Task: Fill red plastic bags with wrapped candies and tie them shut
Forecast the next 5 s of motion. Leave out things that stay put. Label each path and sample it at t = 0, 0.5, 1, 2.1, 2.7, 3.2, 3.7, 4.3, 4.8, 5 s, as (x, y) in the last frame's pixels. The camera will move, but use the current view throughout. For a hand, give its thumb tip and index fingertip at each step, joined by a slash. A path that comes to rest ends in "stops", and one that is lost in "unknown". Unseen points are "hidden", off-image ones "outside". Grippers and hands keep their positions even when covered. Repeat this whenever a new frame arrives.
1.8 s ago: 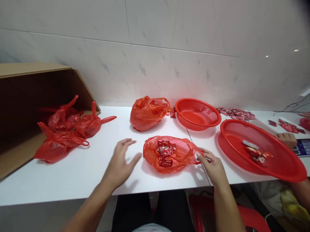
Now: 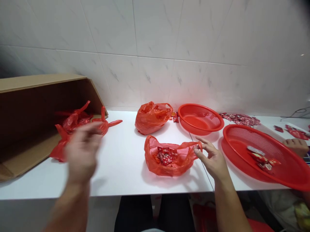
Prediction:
red plastic bag: (169, 159) (170, 155) (167, 170) (167, 167) (159, 170) (162, 161) (153, 160) (71, 129) (73, 136) (73, 136)
right hand: (194, 149)/(194, 150) (192, 139)/(193, 137) (157, 146)/(159, 150) (161, 136)/(161, 146) (168, 148)/(162, 151) (182, 161)/(182, 169) (155, 153)/(162, 161) (140, 153)/(138, 146) (161, 142)/(160, 139) (166, 137)/(166, 132)

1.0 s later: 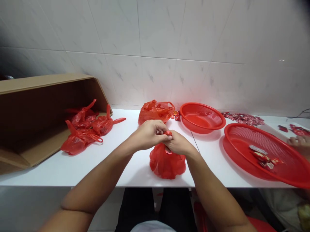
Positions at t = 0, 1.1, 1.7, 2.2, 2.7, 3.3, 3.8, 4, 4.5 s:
red plastic bag: (167, 161) (167, 158) (160, 163) (163, 155) (155, 154) (80, 124) (82, 129) stops
left hand: (171, 138)/(169, 137) (166, 147)/(163, 130) (165, 140)/(168, 143) (146, 139)/(146, 142) (157, 165)/(150, 136) (74, 124)/(67, 123) (167, 107)/(166, 107) (171, 106)/(166, 105) unknown
right hand: (158, 141)/(160, 144) (162, 131)/(162, 141) (168, 143)/(163, 146) (182, 156)/(182, 164) (156, 148)/(163, 156) (142, 147)/(140, 141) (163, 139)/(161, 136) (168, 134)/(167, 129) (148, 134)/(150, 123)

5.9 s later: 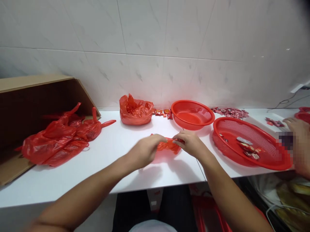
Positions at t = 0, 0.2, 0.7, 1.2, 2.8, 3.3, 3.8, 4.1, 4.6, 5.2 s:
red plastic bag: (165, 147) (173, 146) (178, 148) (186, 152) (184, 160) (185, 160) (184, 157) (184, 159) (179, 155) (173, 148)
handful of wrapped candies: (224, 139) (224, 139) (224, 139) (224, 139) hidden hidden (252, 115) (191, 142) (177, 153) (171, 145)
left hand: (153, 142)/(163, 141) (169, 152)/(170, 152) (190, 154)/(195, 155) (191, 166)/(188, 153) (177, 172)/(179, 151) (177, 170)/(177, 151) (176, 166)/(178, 151) (177, 165)/(180, 153) (168, 157)/(160, 159) (159, 145)/(149, 148)
right hand: (175, 141)/(173, 141) (184, 143)/(182, 144) (202, 145)/(199, 145) (204, 156)/(198, 155) unknown

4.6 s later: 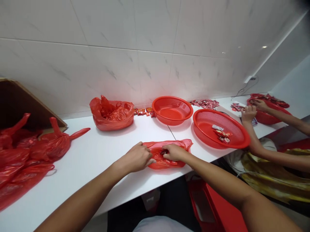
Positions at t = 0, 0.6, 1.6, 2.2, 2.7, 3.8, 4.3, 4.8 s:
red plastic bag: (167, 155) (158, 151) (142, 140) (122, 129) (132, 126) (130, 133) (140, 129) (132, 132)
handful of wrapped candies: (165, 153) (158, 148) hidden hidden hidden hidden hidden hidden
left hand: (156, 161)/(148, 165) (145, 151)/(134, 158) (123, 117)/(124, 117) (120, 120)/(125, 113) (136, 127)/(133, 115) (128, 113)/(134, 112) (130, 123)/(127, 128) (130, 118)/(127, 127)
right hand: (165, 156)/(162, 154) (171, 133)/(173, 127) (157, 122)/(159, 111) (123, 122)/(127, 130) (132, 111)/(130, 119) (139, 119)/(137, 119) (145, 121)/(145, 123) (143, 115)/(143, 117)

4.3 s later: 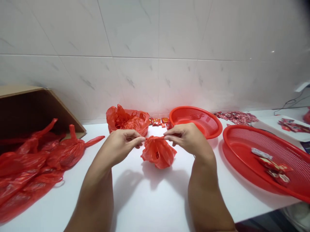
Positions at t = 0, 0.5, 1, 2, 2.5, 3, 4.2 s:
red plastic bag: (158, 152) (147, 160) (94, 174) (73, 162) stops
red plastic bag: hidden hidden hidden (118, 95) (141, 97) (150, 162) (159, 149)
left hand: (145, 138)/(141, 144) (147, 135)/(141, 144) (106, 132)/(99, 142) (109, 92)/(115, 94) (124, 62)/(127, 72) (124, 142)/(125, 143) (149, 169)/(154, 167)
right hand: (165, 137)/(164, 140) (164, 132)/(163, 133) (165, 137)/(162, 133) (239, 127)/(234, 131) (171, 168)/(161, 157) unknown

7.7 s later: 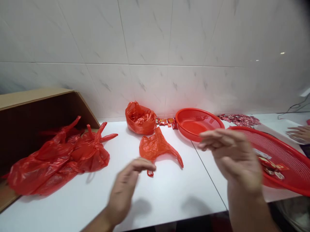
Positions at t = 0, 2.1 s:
red plastic bag: (156, 147) (170, 173)
left hand: (142, 170)/(153, 168) (161, 170)/(157, 159)

